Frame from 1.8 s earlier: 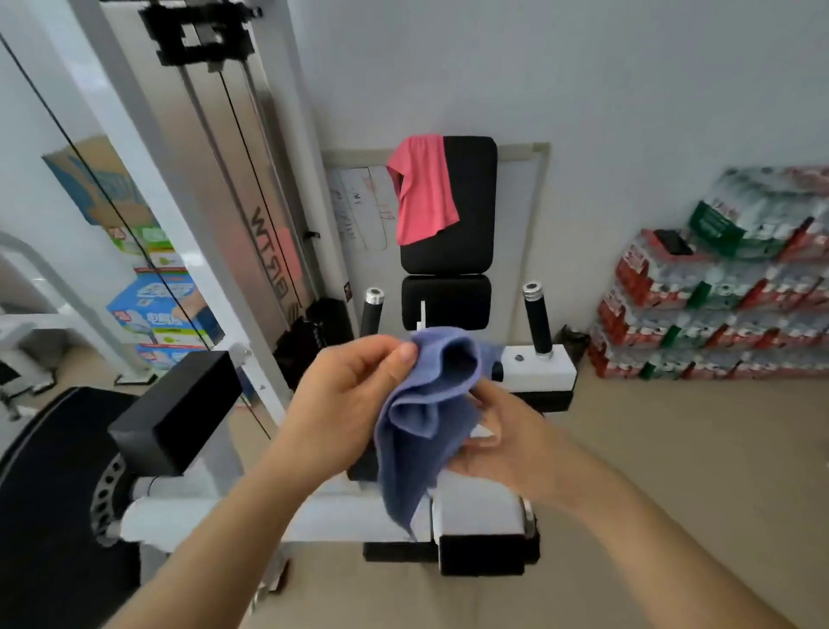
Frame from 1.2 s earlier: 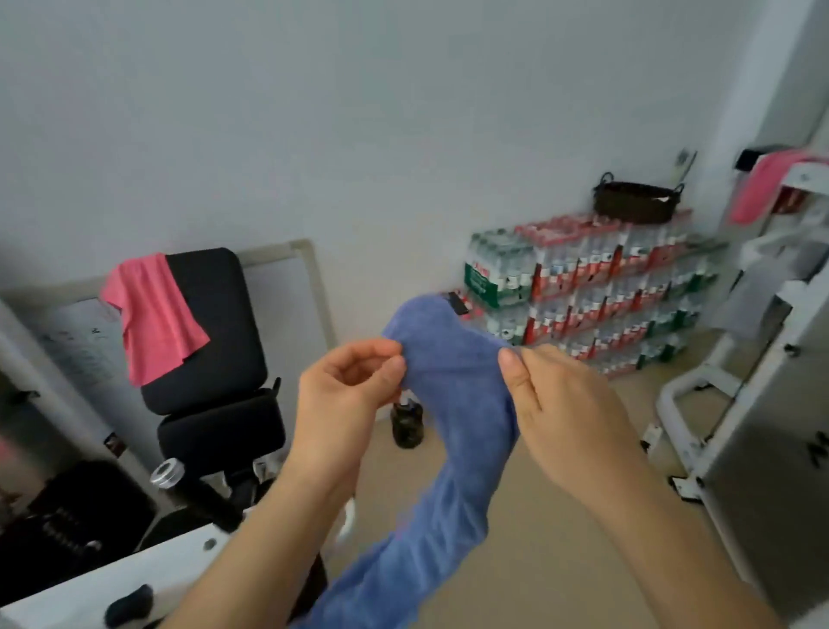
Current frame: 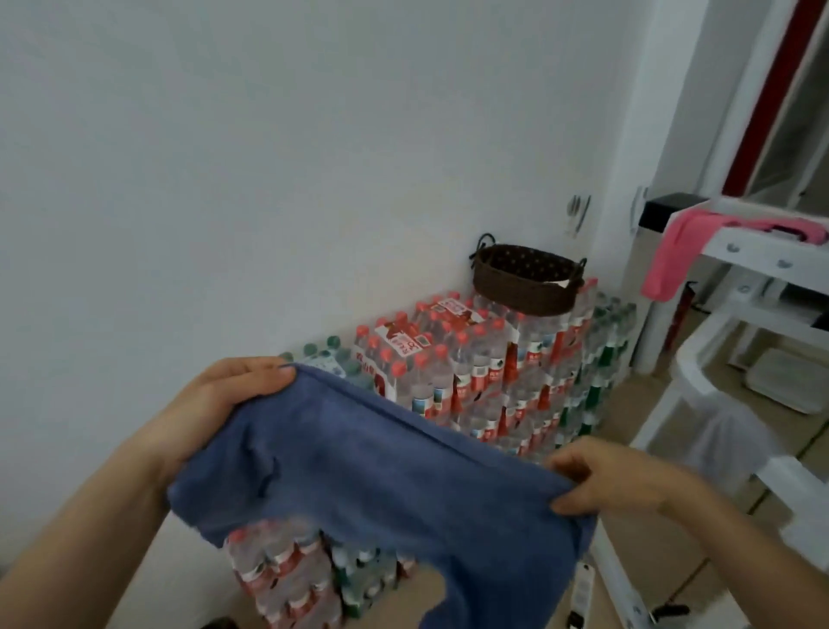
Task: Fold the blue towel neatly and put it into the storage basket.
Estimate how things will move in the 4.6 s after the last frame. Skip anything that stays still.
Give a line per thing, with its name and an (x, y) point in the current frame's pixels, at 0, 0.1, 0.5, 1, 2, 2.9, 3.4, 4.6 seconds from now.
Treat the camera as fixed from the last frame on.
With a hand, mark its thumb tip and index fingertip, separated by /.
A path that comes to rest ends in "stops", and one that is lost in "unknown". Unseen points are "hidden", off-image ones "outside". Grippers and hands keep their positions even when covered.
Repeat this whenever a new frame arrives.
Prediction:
blue towel: (395, 480) (422, 435) (406, 254) (405, 303) (410, 339) (386, 348) (383, 342) (401, 314)
left hand: (301, 379)/(309, 390) (330, 349)/(324, 363) (271, 222)/(277, 229) (311, 367)/(315, 371) (332, 328)/(321, 338) (326, 330)/(328, 332) (425, 327)/(424, 334) (486, 287)/(466, 292)
right hand: (546, 509)/(545, 509) (556, 439)/(554, 437) (495, 211)/(493, 217) (487, 310)/(479, 308) (417, 307)/(404, 304) (424, 310)/(422, 300) (448, 295)/(449, 296) (461, 296)/(456, 289)

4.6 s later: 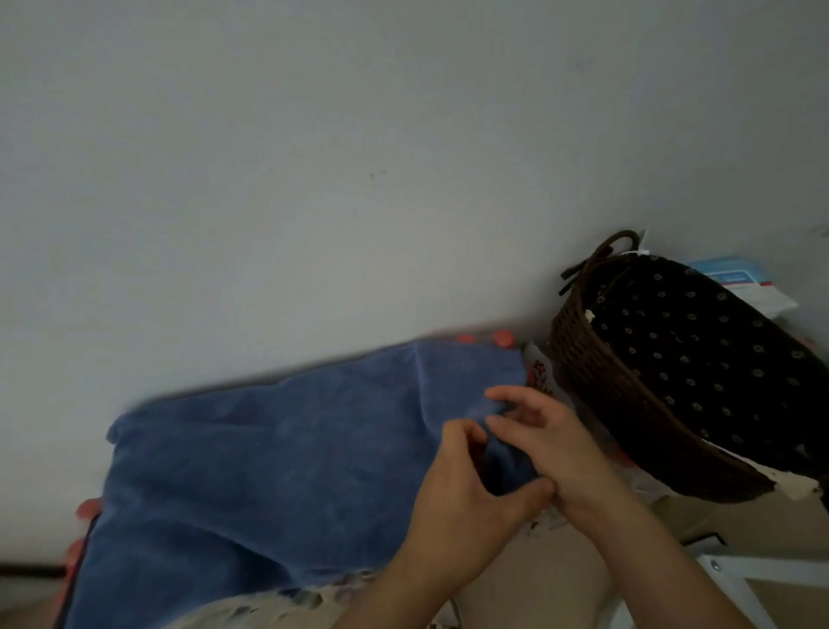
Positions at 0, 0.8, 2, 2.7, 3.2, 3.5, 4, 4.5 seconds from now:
blue towel: (311, 473) (244, 478) (227, 502) (235, 507) (245, 496) (230, 505) (235, 514) (188, 526)
left hand: (549, 487)/(496, 449) (304, 478)/(314, 495) (89, 602)/(72, 613) (155, 599)/(137, 620) (156, 611)/outside outside outside outside
right hand: (491, 422)/(485, 399) (317, 325)/(299, 325) (324, 445)/(356, 417) (284, 419)/(264, 394) (182, 419)/(171, 419) (115, 414)/(104, 423) (135, 423)/(131, 437) (178, 374)/(171, 377)

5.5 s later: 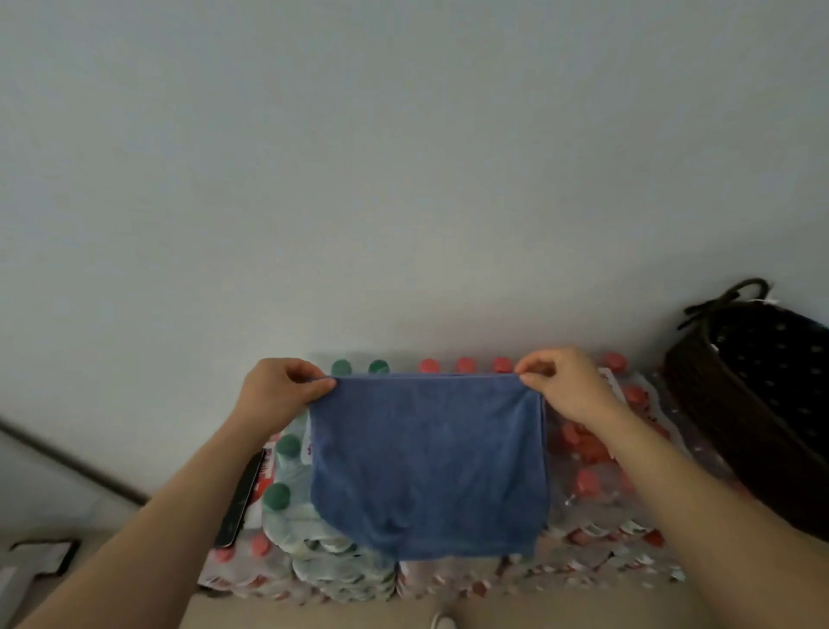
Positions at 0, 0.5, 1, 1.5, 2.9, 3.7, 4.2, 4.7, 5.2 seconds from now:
blue towel: (430, 460) (440, 454) (443, 447) (431, 433) (433, 428) (432, 436) (428, 455) (429, 466) (425, 464)
left hand: (333, 383)/(327, 388) (344, 364)/(344, 361) (341, 347)/(342, 346) (344, 486)/(350, 521) (364, 490)/(373, 449) (371, 531)/(361, 530) (332, 559)/(327, 536) (325, 544)/(342, 531) (317, 559)/(328, 520)
right hand: (522, 381)/(514, 378) (512, 367)/(507, 368) (511, 351)/(509, 354) (458, 448)/(452, 430) (418, 465)/(412, 463) (430, 460)/(420, 458) (535, 526)/(550, 519) (546, 518)/(536, 510) (566, 563)/(565, 525)

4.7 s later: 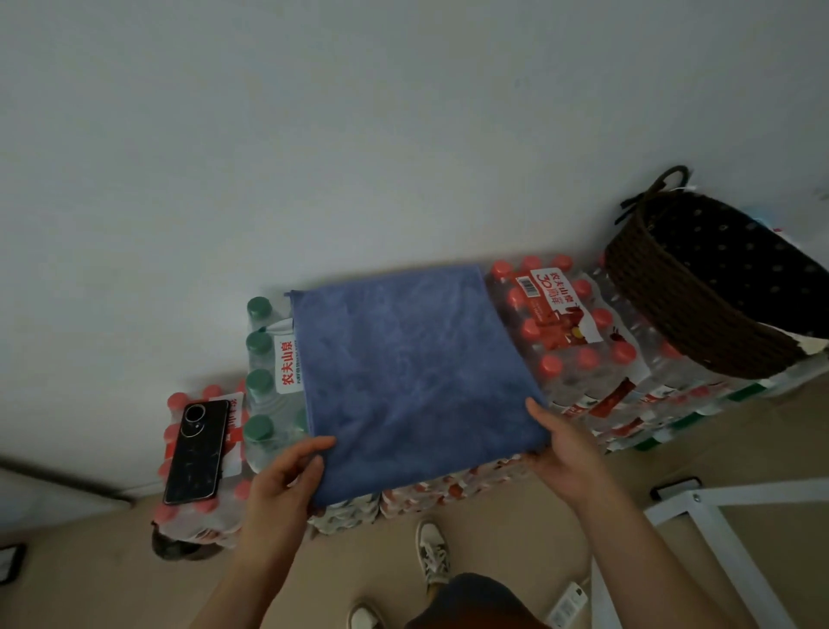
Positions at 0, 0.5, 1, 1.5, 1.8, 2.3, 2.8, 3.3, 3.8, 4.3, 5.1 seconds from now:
blue towel: (408, 376) (405, 371) (406, 361) (404, 371) (408, 345) (402, 342) (401, 347) (399, 346) (398, 301) (399, 330) (399, 339)
left hand: (318, 461)/(334, 445) (313, 475)/(319, 437) (307, 448)/(308, 439) (315, 455)/(304, 473) (296, 325)/(307, 335) (295, 306)/(294, 314) (300, 318)/(298, 309) (310, 315)/(312, 308) (290, 295)/(295, 278) (281, 397)/(310, 379) (310, 418)/(328, 395)
right hand: (521, 400)/(510, 397) (545, 427)/(540, 398) (537, 435)/(528, 403) (548, 409)/(539, 407) (503, 293)/(495, 295) (476, 276)/(481, 280) (468, 286)/(458, 274) (455, 296)/(445, 282) (469, 253)/(473, 237) (513, 361)/(495, 347) (502, 366)/(486, 353)

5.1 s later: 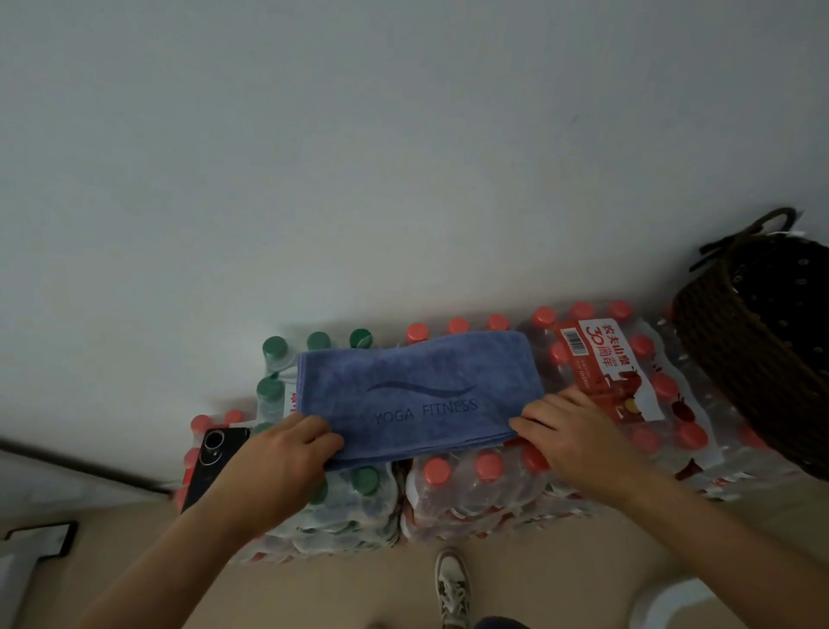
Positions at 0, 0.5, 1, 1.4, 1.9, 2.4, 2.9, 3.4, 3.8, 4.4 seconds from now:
blue towel: (418, 397) (422, 403) (414, 394) (404, 384) (427, 301) (469, 394) (469, 423) (470, 449) (477, 426) (466, 391)
left hand: (313, 485)/(334, 460) (326, 358)/(320, 357) (315, 354)/(308, 353) (347, 325)/(348, 312) (352, 234)/(364, 225) (396, 467)/(414, 436) (435, 525)/(457, 490) (441, 565)/(461, 560) (448, 430)/(445, 430) (421, 335)/(413, 311)
right hand: (535, 440)/(517, 422) (500, 338)/(491, 322) (505, 341)/(512, 344) (387, 354)/(366, 292) (463, 223)/(455, 217) (532, 474)/(511, 437) (534, 531)/(516, 509) (519, 564)/(493, 523) (523, 447)/(510, 432) (502, 340)/(500, 326)

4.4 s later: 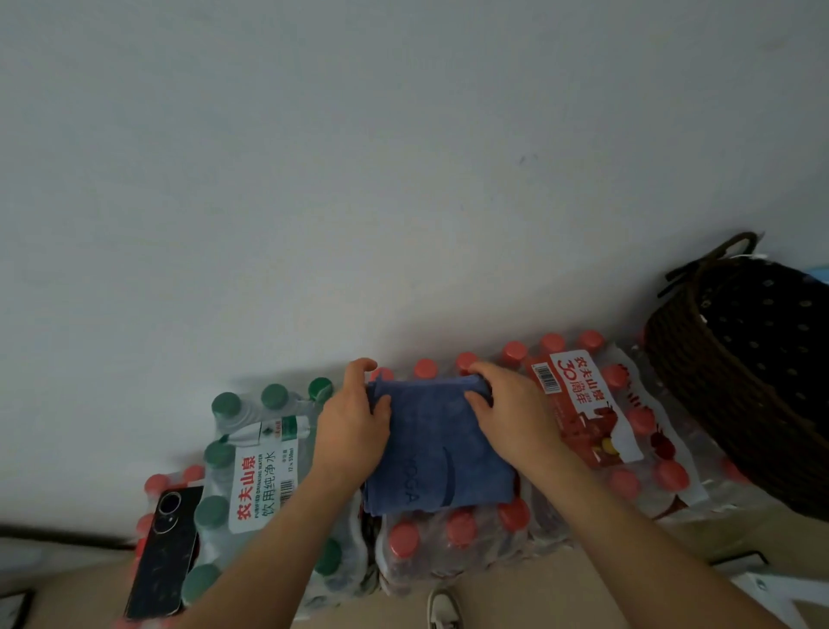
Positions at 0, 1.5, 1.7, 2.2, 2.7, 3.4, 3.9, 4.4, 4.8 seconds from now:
blue towel: (434, 444) (294, 398) (271, 458) (269, 496) (270, 477) (249, 461) (251, 485) (254, 490) (413, 441)
left hand: (383, 385)/(373, 359) (269, 467)/(267, 443) (268, 549)/(284, 486) (242, 581)/(271, 532) (220, 471)/(206, 495) (194, 495)/(193, 462) (220, 501)/(202, 511) (223, 527)/(190, 503) (357, 429)/(361, 391)
right hand: (470, 385)/(468, 368) (367, 379)/(333, 375) (360, 473)/(332, 467) (322, 540)/(304, 513) (300, 440)/(309, 422) (303, 441)/(276, 424) (274, 468)/(290, 467) (302, 491)/(300, 444) (496, 400)/(503, 397)

